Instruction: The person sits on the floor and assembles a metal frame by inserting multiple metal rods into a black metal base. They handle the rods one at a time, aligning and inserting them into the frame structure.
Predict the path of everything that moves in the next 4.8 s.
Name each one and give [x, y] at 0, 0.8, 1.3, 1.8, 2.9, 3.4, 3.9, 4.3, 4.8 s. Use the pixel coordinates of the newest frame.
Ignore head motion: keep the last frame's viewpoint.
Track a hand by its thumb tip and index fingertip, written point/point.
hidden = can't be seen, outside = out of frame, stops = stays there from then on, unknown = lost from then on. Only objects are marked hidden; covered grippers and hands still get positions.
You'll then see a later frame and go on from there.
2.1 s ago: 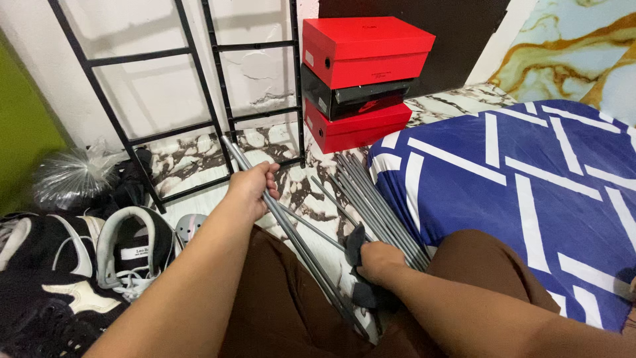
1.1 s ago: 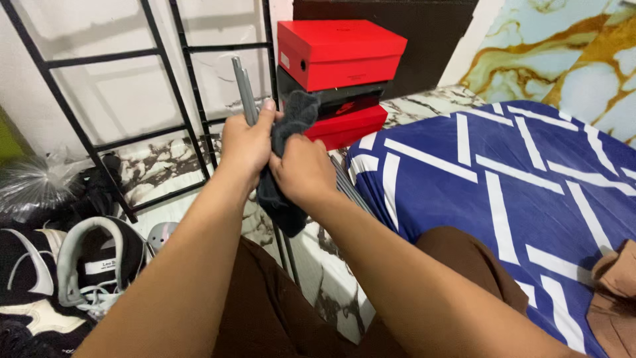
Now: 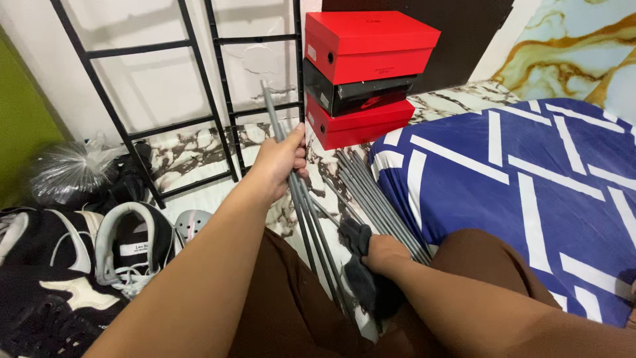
dark gray cloth: [362, 268] [337, 189] [337, 272] [369, 273] [337, 215] [355, 301] [382, 276] [368, 269] [371, 270]
bundle of gray metal rods: [303, 204] [316, 178] [283, 165] [276, 154] [306, 183] [273, 176] [284, 181] [279, 181] [268, 168]
gray metal rod: [336, 223] [351, 190] [307, 168] hidden hidden hidden hidden hidden hidden
gray metal rod: hidden hidden [364, 218] [359, 220] [349, 205] [306, 192] hidden hidden hidden
gray metal rod: hidden hidden hidden hidden hidden hidden [361, 219] [340, 231] [342, 232]
left hand: [303, 125]/[302, 144] [330, 107]/[328, 124] [284, 95]/[290, 115] [267, 71]/[274, 99] [323, 117]/[323, 125] [271, 101]/[281, 113] [270, 108]/[277, 126] [265, 113]/[272, 113] [265, 104]/[272, 104]
right hand: [365, 262]/[375, 251] [333, 120]/[334, 116] [336, 257]/[343, 245] [374, 246]/[381, 234] [321, 147]/[331, 126] [351, 292]/[361, 270] [376, 259]/[391, 245] [361, 257]/[375, 243] [368, 254]/[374, 240]

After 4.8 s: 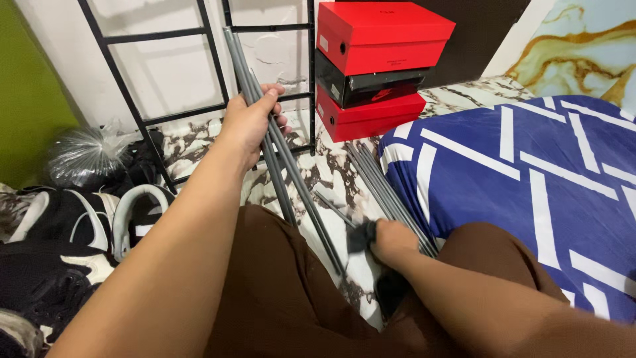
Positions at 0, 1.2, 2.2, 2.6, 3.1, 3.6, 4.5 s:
dark gray cloth: [376, 259] [343, 241] [368, 272] [361, 246] [362, 294] [375, 302] [392, 271]
bundle of gray metal rods: [276, 154] [298, 153] [284, 175] [295, 169] [280, 152] [258, 184] [276, 154]
gray metal rod: [348, 221] [333, 150] hidden hidden hidden hidden hidden
gray metal rod: hidden hidden [344, 194] [330, 170] [318, 167] [293, 188] hidden
left hand: [275, 90]/[282, 90] [327, 110]/[319, 98] [283, 104]/[284, 116] [312, 103]/[305, 109] [292, 84]/[280, 98] [229, 108]/[221, 120] [283, 87]/[276, 95]
right hand: [373, 243]/[379, 230] [346, 156]/[343, 164] [357, 228]/[370, 215] [356, 182]/[365, 153] [341, 215]/[337, 229] [370, 241]/[370, 254] [400, 235]/[400, 232]

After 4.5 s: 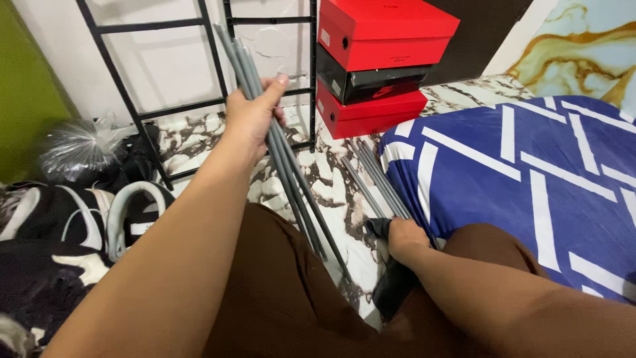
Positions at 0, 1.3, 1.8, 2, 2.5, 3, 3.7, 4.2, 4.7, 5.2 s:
dark gray cloth: [390, 268] [327, 217] [350, 269] [377, 271] [357, 280] [345, 267] [383, 259] [371, 267] [333, 128] [331, 198]
bundle of gray metal rods: [276, 149] [303, 159] [291, 163] [267, 147] [288, 188] [302, 243] [315, 243] stops
gray metal rod: [376, 209] [334, 159] [315, 161] [309, 146] hidden hidden hidden hidden hidden hidden
gray metal rod: hidden hidden hidden hidden hidden hidden [375, 205] [335, 200] [316, 183] [293, 163]
left hand: [285, 80]/[278, 88] [319, 96]/[312, 87] [283, 77]/[275, 72] [262, 67]/[257, 68] [267, 118]/[267, 125] [279, 163]/[269, 171] [339, 197]/[327, 205] [310, 144]/[318, 153] [315, 64]/[333, 72] [298, 56]/[315, 87]
right hand: [399, 233]/[398, 229] [316, 145]/[331, 102] [362, 260]/[369, 238] [393, 220]/[396, 207] [307, 244]/[318, 236] [307, 240]/[323, 227] [387, 229]/[394, 222] [359, 227]/[363, 217] [342, 87]/[344, 67] [330, 152]/[337, 153]

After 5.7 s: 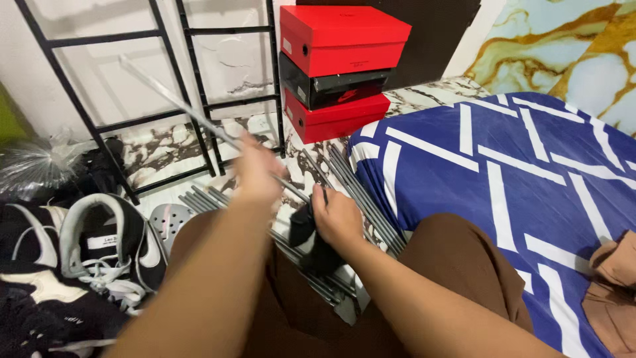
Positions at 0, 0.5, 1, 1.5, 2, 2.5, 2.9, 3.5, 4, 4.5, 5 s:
dark gray cloth: [313, 241] [342, 224] [357, 254] [355, 251] [295, 210] [339, 251] [352, 259] [351, 252] [354, 265] [346, 272] [345, 246]
gray metal rod: [234, 142] [274, 182] [296, 233] hidden hidden hidden hidden hidden hidden hidden hidden
gray metal rod: hidden hidden [336, 191] [326, 196] [302, 186] [263, 168] [205, 144] [294, 222] [294, 222] hidden hidden
gray metal rod: hidden hidden hidden hidden hidden hidden hidden [344, 189] [329, 226] [320, 226] [305, 188]
left hand: [242, 130]/[260, 149] [213, 131]/[222, 141] [279, 183]/[279, 193] [308, 166]/[306, 172] [239, 101]/[254, 121] [150, 106]/[178, 113] [199, 135]/[222, 141] [273, 184]/[272, 199] [306, 184]/[302, 190] [303, 209]/[290, 214] [249, 128]/[265, 143]
right hand: [317, 190]/[322, 203] [328, 180]/[326, 179] [352, 219]/[359, 213] [345, 228]/[348, 205] [294, 125]/[294, 133] [349, 196]/[358, 209] [369, 200]/[378, 211] [360, 228]/[366, 210] [351, 238]/[364, 229] [344, 256]/[353, 238] [323, 218]/[328, 202]

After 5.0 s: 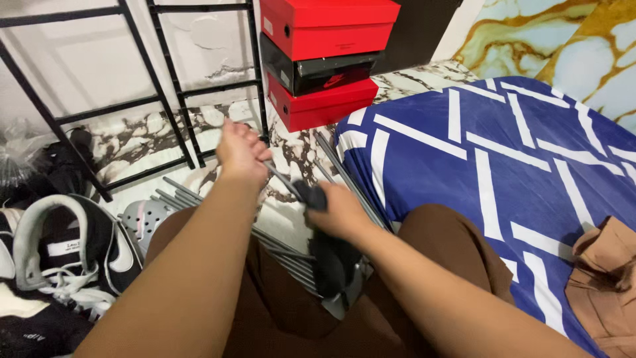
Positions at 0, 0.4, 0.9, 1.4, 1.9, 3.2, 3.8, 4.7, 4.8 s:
dark gray cloth: [330, 244] [319, 243] [334, 271] [348, 262] [339, 239] [300, 216] [343, 207] [340, 243] [329, 233]
gray metal rod: [286, 184] [256, 156] [246, 198] hidden hidden hidden hidden hidden hidden
gray metal rod: hidden hidden hidden [341, 196] [311, 186] [203, 98] [250, 218] [273, 234] hidden
gray metal rod: hidden hidden hidden hidden hidden hidden [332, 168] [304, 203] [289, 201]
left hand: [223, 120]/[242, 136] [152, 69]/[160, 84] [211, 167]/[241, 173] [261, 187]/[253, 204] [278, 139]/[278, 155] [231, 124]/[254, 150] [262, 160]/[253, 178] [282, 165]/[288, 176] [264, 150]/[275, 158]
right hand: [306, 216]/[311, 198] [311, 218]/[316, 190] [320, 242]/[328, 232] [357, 229]/[357, 216] [330, 217]/[337, 194] [307, 204]/[309, 189] [343, 193]/[351, 180] [344, 245]/[347, 222] [337, 245]/[336, 222]

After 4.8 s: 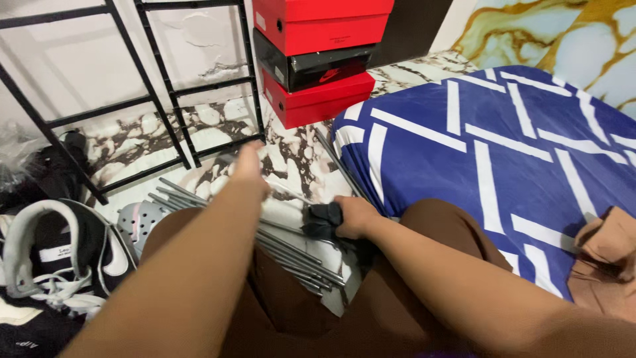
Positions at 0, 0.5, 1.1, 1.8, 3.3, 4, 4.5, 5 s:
dark gray cloth: [330, 224] [320, 104] [294, 178] [350, 250] [320, 249] [282, 206] [273, 192] [304, 225]
gray metal rod: [288, 192] [273, 196] [273, 196] [273, 196] hidden hidden hidden hidden
gray metal rod: hidden hidden hidden hidden [263, 213] [266, 155] [248, 136] [180, 115]
left hand: [262, 142]/[273, 150] [228, 80]/[254, 103] [231, 95]/[247, 120] [281, 201]/[250, 176] [226, 147]/[229, 160] [192, 62]/[203, 90] [183, 54]/[192, 80] [231, 125]/[246, 143]
right hand: [339, 235]/[337, 212] [318, 91]/[325, 63] [301, 180]/[304, 165] [349, 235]/[348, 227] [312, 249]/[314, 232] [291, 192]/[291, 173] [286, 171]/[288, 150] [315, 202]/[312, 189]

